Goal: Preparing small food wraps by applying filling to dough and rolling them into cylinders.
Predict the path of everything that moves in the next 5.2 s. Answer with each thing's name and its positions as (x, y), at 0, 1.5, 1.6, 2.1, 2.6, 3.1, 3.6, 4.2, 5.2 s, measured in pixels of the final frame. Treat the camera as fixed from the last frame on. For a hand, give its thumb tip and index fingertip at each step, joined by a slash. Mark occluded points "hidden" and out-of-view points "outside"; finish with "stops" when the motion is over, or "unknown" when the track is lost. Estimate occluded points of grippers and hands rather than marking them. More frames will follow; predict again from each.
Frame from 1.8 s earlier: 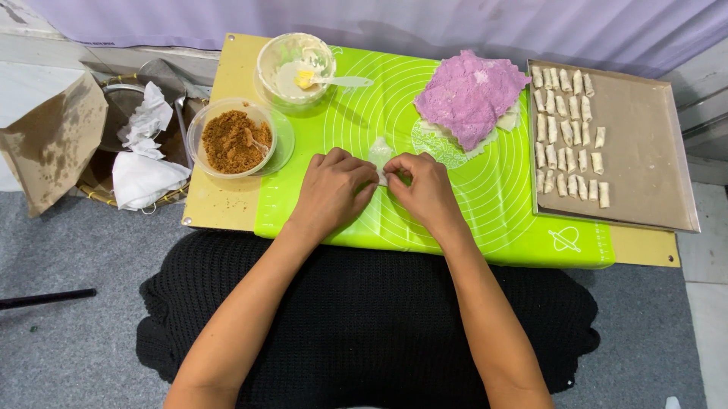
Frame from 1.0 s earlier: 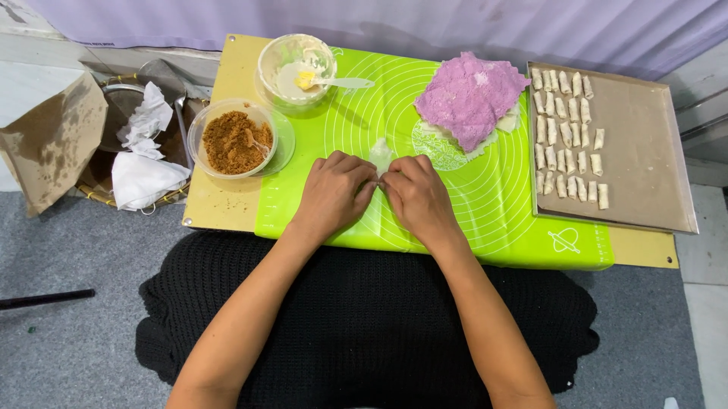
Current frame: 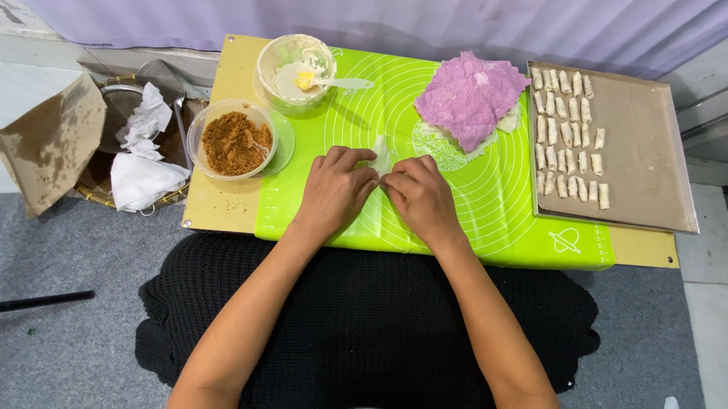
left hand: (372, 183)/(373, 180) (375, 186)/(374, 184) (374, 188)/(375, 177) (378, 179)/(375, 180) (377, 178)/(375, 177) (367, 193)/(369, 182) (374, 180)/(373, 182) (375, 178)/(373, 171) (377, 166)/(374, 169)

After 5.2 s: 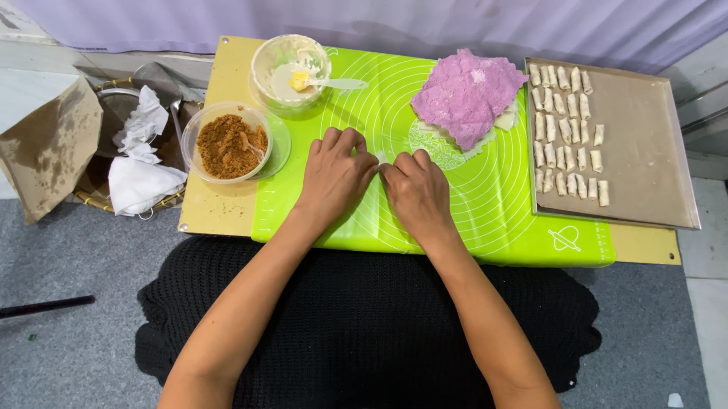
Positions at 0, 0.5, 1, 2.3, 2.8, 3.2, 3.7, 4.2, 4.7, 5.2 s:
small filled pastry roll: (380, 162) (381, 160) (380, 157) (381, 146) (380, 143) (394, 147) (544, 172) (651, 197) (639, 199) (637, 197)
left hand: (374, 165)/(371, 168) (374, 161)/(370, 167) (375, 155)/(372, 159) (376, 144)/(374, 147) (374, 146)/(372, 144) (384, 148)/(379, 142) (520, 164)/(522, 159) (625, 185)/(647, 187) (615, 189)/(620, 190) (616, 181)/(617, 182)
right hand: (386, 169)/(383, 171) (393, 167)/(387, 163) (387, 159)/(385, 161) (390, 150)/(388, 147) (390, 144)/(386, 141) (400, 149)/(402, 147) (530, 177)/(544, 174) (636, 203)/(641, 210) (635, 203)/(634, 212) (643, 198)/(630, 204)

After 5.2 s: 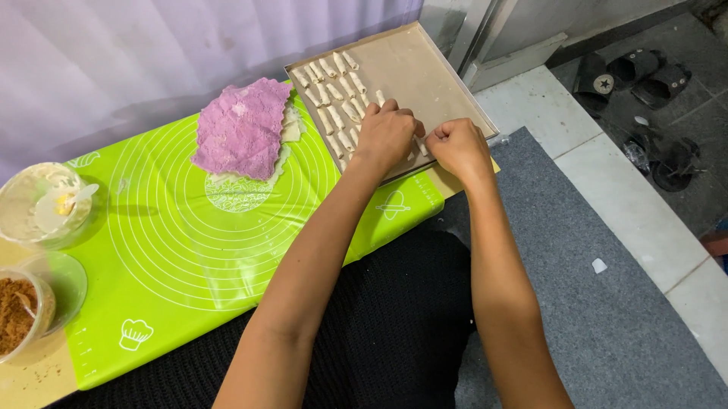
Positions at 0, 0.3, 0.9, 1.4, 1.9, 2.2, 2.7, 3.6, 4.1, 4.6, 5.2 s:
purple cloth: (240, 128) (240, 128) (240, 128) (219, 122) (241, 116) (238, 110) (229, 106) (209, 92) (224, 109) (238, 129) (238, 129)
triangular pastry wrapper: hidden hidden hidden hidden hidden hidden (252, 129) (247, 124) (285, 105) (207, 197) (184, 258)
left hand: (408, 136)/(411, 136) (398, 137)/(413, 138) (283, 139)/(291, 121) (225, 181)/(224, 161) (237, 148)/(230, 149) (197, 136)/(190, 124) (189, 140)/(205, 125) (215, 138)/(191, 113) (232, 159)/(234, 125) (130, 192)/(195, 183) (164, 270)/(153, 240)
right hand: (432, 140)/(430, 148) (433, 141)/(430, 144) (352, 142)/(355, 134) (241, 189)/(242, 172) (259, 156)/(261, 141) (258, 165)/(257, 160) (236, 164)/(232, 161) (263, 134)/(257, 136) (300, 111)/(296, 108) (231, 208)/(223, 208) (183, 239)/(174, 209)

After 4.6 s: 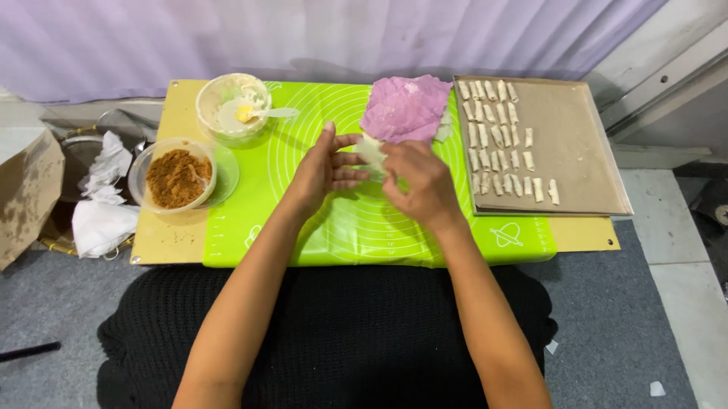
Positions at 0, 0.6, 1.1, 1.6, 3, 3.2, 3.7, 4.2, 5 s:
triangular pastry wrapper: (373, 156) (326, 197) (336, 195) (335, 190) (328, 191) stops
small clear plastic spoon: (200, 177) (200, 177) (200, 177) (200, 177) (190, 171) (183, 166) (186, 166) (192, 172) (188, 173)
left hand: (328, 125)/(360, 140) (309, 199)/(311, 171) (322, 167)/(337, 145) (325, 200)/(333, 190) (305, 209)/(295, 192) (299, 211)/(290, 194) (314, 208)/(307, 192) (322, 206)/(315, 190) (320, 206)/(314, 196)
right hand: (387, 173)/(382, 170) (340, 180)/(341, 154) (335, 189)/(340, 169) (356, 190)/(354, 178) (198, 179)/(221, 183) (196, 165)/(214, 171) (200, 159)/(219, 167) (212, 159)/(221, 169) (207, 164)/(215, 172)

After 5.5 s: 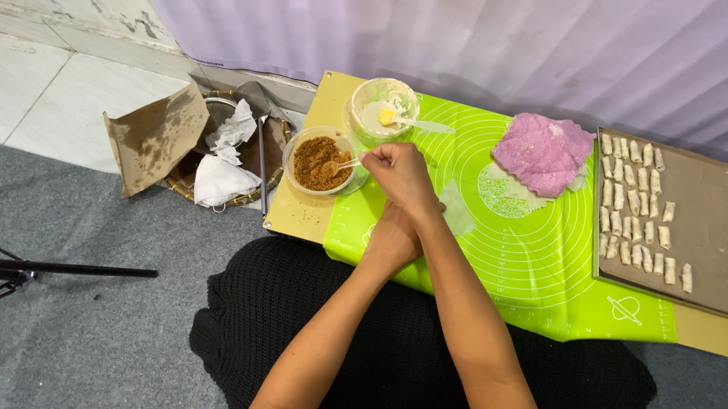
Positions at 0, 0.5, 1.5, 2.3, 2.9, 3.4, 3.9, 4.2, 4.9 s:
small clear plastic spoon: (342, 166) (394, 155) (474, 215) (470, 218) (468, 223) (466, 226) (463, 224) (467, 221) (461, 222)
right hand: (365, 158)/(365, 168) (427, 151)/(426, 159) (500, 222)/(495, 229) (499, 223)/(492, 230) (495, 231)/(491, 234) (486, 237)/(489, 239) (484, 238)/(485, 235) (492, 236)/(490, 230) (481, 235)/(484, 235)

